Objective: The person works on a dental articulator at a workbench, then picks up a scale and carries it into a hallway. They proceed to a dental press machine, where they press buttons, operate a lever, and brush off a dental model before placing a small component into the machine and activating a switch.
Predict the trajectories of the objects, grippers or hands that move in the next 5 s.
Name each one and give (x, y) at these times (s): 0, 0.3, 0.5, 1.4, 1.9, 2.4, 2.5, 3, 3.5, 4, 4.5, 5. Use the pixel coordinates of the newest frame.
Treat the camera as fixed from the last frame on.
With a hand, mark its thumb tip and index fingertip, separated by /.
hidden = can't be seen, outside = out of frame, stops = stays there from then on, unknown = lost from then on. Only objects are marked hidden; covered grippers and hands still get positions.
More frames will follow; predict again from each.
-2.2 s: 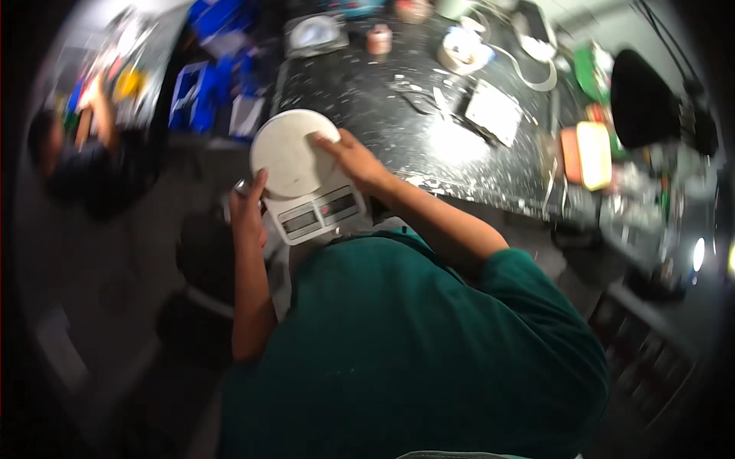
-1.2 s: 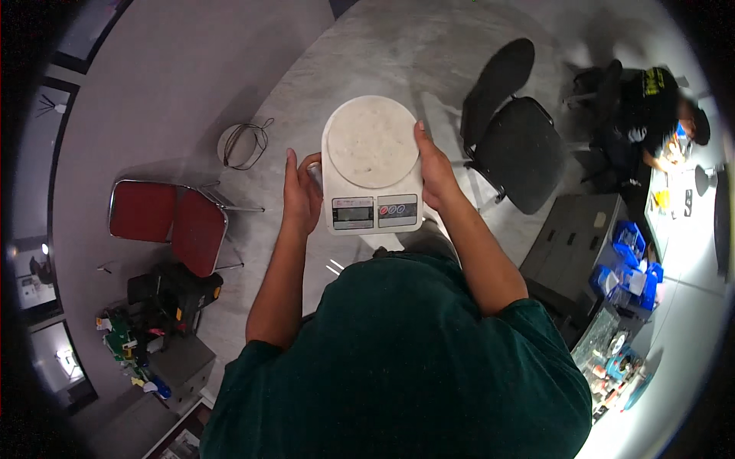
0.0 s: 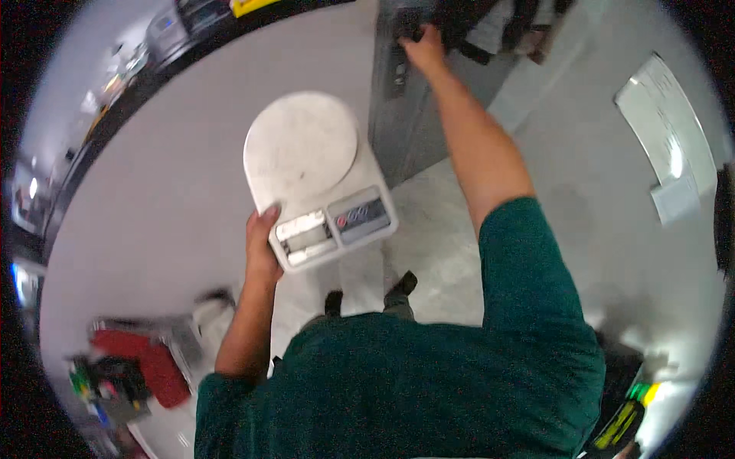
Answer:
white digital kitchen scale: (316, 180) (351, 173) (351, 176) (384, 159) (339, 188) (335, 158) (338, 141) (333, 133) (321, 139) (306, 117) hidden hidden
dark gray door: (442, 86) (471, 65) (490, 78) hidden hidden hidden hidden hidden hidden hidden hidden hidden
red storage box lid: hidden hidden hidden (308, 63) (308, 63) (308, 63) (308, 63) (308, 63) (316, 67) (308, 69) (326, 87) (326, 87)
left hand: (277, 207)/(291, 197) (317, 195)/(325, 189) (311, 208)/(319, 197) (345, 170)/(359, 172) (304, 189)/(313, 195) (276, 147)/(276, 154) (275, 144)/(275, 149) (286, 117)/(284, 124) (289, 117)/(289, 116) (291, 90)/(288, 99) (291, 116)/(290, 124) (181, 175)/(186, 179)
right hand: (401, 47)/(425, 36) (404, 64)/(417, 54) (473, 152)/(482, 132) (454, 414)/(453, 403) (377, 217)/(364, 219) (344, 163)/(346, 170) (345, 155)/(347, 162) (334, 133)/(338, 141) (320, 139)/(325, 149) (317, 115)/(317, 119) (315, 131)/(313, 136) (316, 129)/(317, 135)

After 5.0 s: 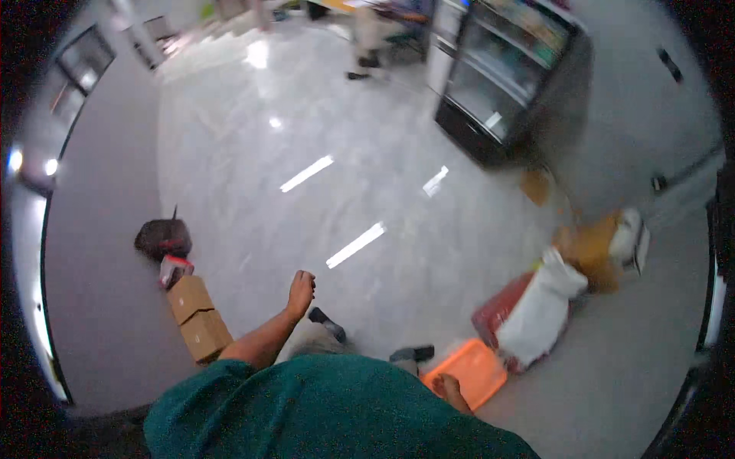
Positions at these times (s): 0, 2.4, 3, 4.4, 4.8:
small silver metal cylinder: hidden (154, 54) (161, 65) (171, 21) (165, 26)
left hand: (312, 277)/(313, 280) (155, 54)/(155, 54) (163, 62)/(162, 65) (172, 19)/(172, 21) (166, 24)/(166, 26)
right hand: (441, 371)/(435, 372) (162, 6)/(159, 4) (172, 6)/(172, 5) (200, 28)/(201, 28) (179, 22)/(180, 23)

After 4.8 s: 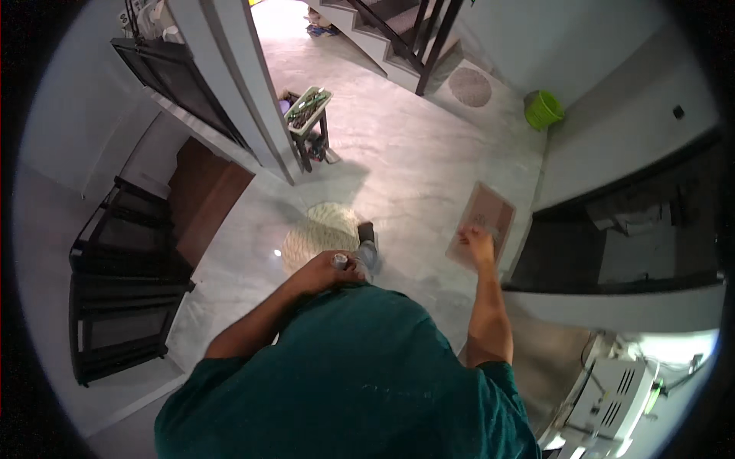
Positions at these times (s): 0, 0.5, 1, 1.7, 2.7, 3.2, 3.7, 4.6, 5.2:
small silver metal cylinder: (340, 262) (355, 75) (305, 112) hidden (327, 53) (329, 55) hidden hidden hidden
left hand: (365, 272)/(350, 280) (370, 74)/(364, 85) (306, 108)/(310, 116) (280, 74)/(285, 74) (320, 57)/(325, 56) (322, 56)/(327, 56) (342, 72)/(345, 77) (323, 61)/(331, 64) (318, 53)/(322, 57)
right hand: (463, 230)/(460, 239) (451, 213)/(451, 216) (428, 37)/(428, 40) (289, 26)/(292, 28) (220, 32)/(217, 33) (255, 22)/(254, 22) (262, 21)/(267, 20) (213, 28)/(203, 29) (210, 30)/(203, 36)

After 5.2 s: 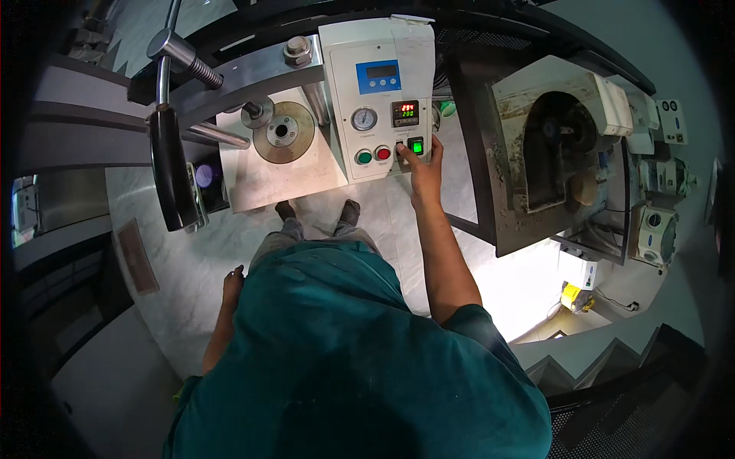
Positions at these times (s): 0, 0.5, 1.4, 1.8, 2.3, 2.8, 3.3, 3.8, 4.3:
small silver metal cylinder: hidden hidden (224, 302) hidden hidden hidden (191, 244) hidden hidden
green toothbrush: (191, 211) (191, 211) (191, 211) (191, 211) (190, 209) (176, 213) (157, 218) (144, 242) (135, 237)
purple plastic jar: (207, 178) (207, 178) (207, 178) (207, 178) (207, 178) (209, 176) (171, 226) (165, 232) (175, 229)
purple jar lid: (204, 176) (204, 176) (204, 176) (204, 176) (204, 176) (207, 173) (168, 228) (153, 232) (144, 230)
left hand: (243, 271)/(242, 272) (242, 269)/(243, 264) (217, 299)/(222, 301) (192, 331)/(200, 332) (224, 346)/(232, 353) (204, 324)/(208, 330) (181, 235)/(195, 234) (171, 216)/(183, 212) (169, 214)/(183, 209)
right hand: (399, 148)/(424, 135) (402, 144)/(427, 136) (315, 238)/(318, 240) (211, 222)/(217, 226) (200, 204)/(209, 201) (215, 185)/(215, 162) (182, 239)/(179, 207) (173, 247)/(160, 222) (163, 251)/(155, 218)

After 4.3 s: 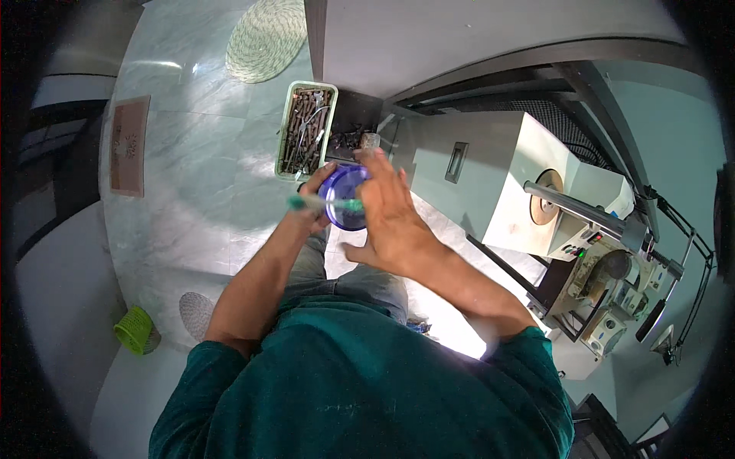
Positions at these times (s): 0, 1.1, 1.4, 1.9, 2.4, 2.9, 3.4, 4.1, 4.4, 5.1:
small silver metal cylinder: hidden hidden hidden hidden hidden hidden (319, 176) (272, 192) (289, 186) (454, 248)
green toothbrush: (326, 204) (358, 217) (345, 226) (345, 229) (356, 234) (321, 218) (345, 135) (344, 102) (338, 207) (525, 273)
purple plastic jar: (345, 195) (342, 190) (343, 197) (344, 200) (343, 194) (348, 197) (342, 167) (357, 118) stops
purple jar lid: (348, 199) (394, 257) (391, 262) (392, 263) (381, 251) (352, 206) (344, 163) (358, 114) stops
left hand: (324, 160)/(354, 166) (318, 156)/(338, 158) (321, 164)/(343, 165) (321, 168)/(346, 167) (318, 162)/(340, 164) (330, 166)/(354, 170) (306, 158)/(331, 160) (254, 177)/(278, 173) (275, 163)/(298, 158) (458, 211)/(492, 189)
right hand: (346, 237)/(367, 182) (383, 232)/(390, 259) (390, 218)/(379, 271) (392, 218)/(374, 276) (371, 284)/(395, 238) (345, 237)/(365, 196) (332, 178)/(366, 145) (348, 121)/(363, 108) (373, 206)/(366, 179) (491, 256)/(492, 237)

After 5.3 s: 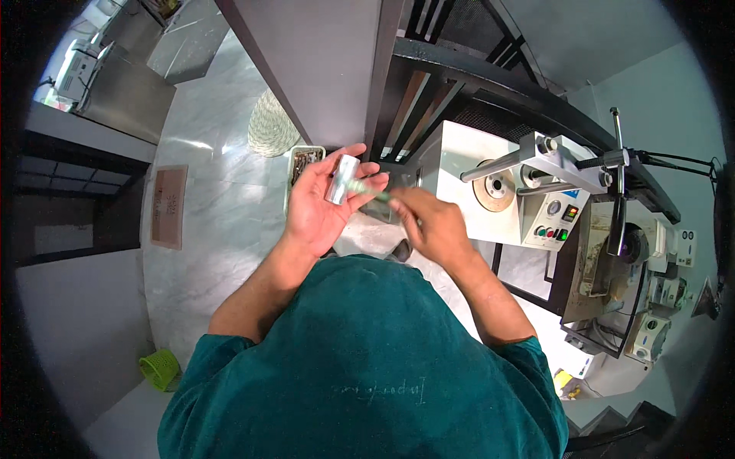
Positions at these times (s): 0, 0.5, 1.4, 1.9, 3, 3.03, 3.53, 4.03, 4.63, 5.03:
small silver metal cylinder: (342, 180) (348, 193) (361, 205) (399, 208) (409, 202) (410, 203) (418, 211) (476, 230) (494, 183) (495, 187)
green toothbrush: (372, 192) (372, 196) (380, 216) (427, 205) (427, 211) (427, 208) (457, 209) (504, 218) (492, 181) (496, 184)
left hand: (334, 160)/(363, 147) (338, 170)/(370, 162) (348, 181)/(380, 179) (394, 171)/(416, 188) (408, 181)/(429, 195) (408, 180)/(429, 195) (423, 184)/(424, 216) (450, 229)/(448, 239) (377, 242)/(376, 249) (379, 235)/(378, 240)
right hand: (394, 208)/(394, 196) (392, 223)/(394, 212) (406, 235)/(410, 227) (438, 236)/(439, 227) (438, 233)/(438, 225) (438, 232)/(438, 224) (445, 237)/(446, 227) (487, 238)/(489, 228) (497, 193)/(506, 180) (498, 198)/(509, 188)

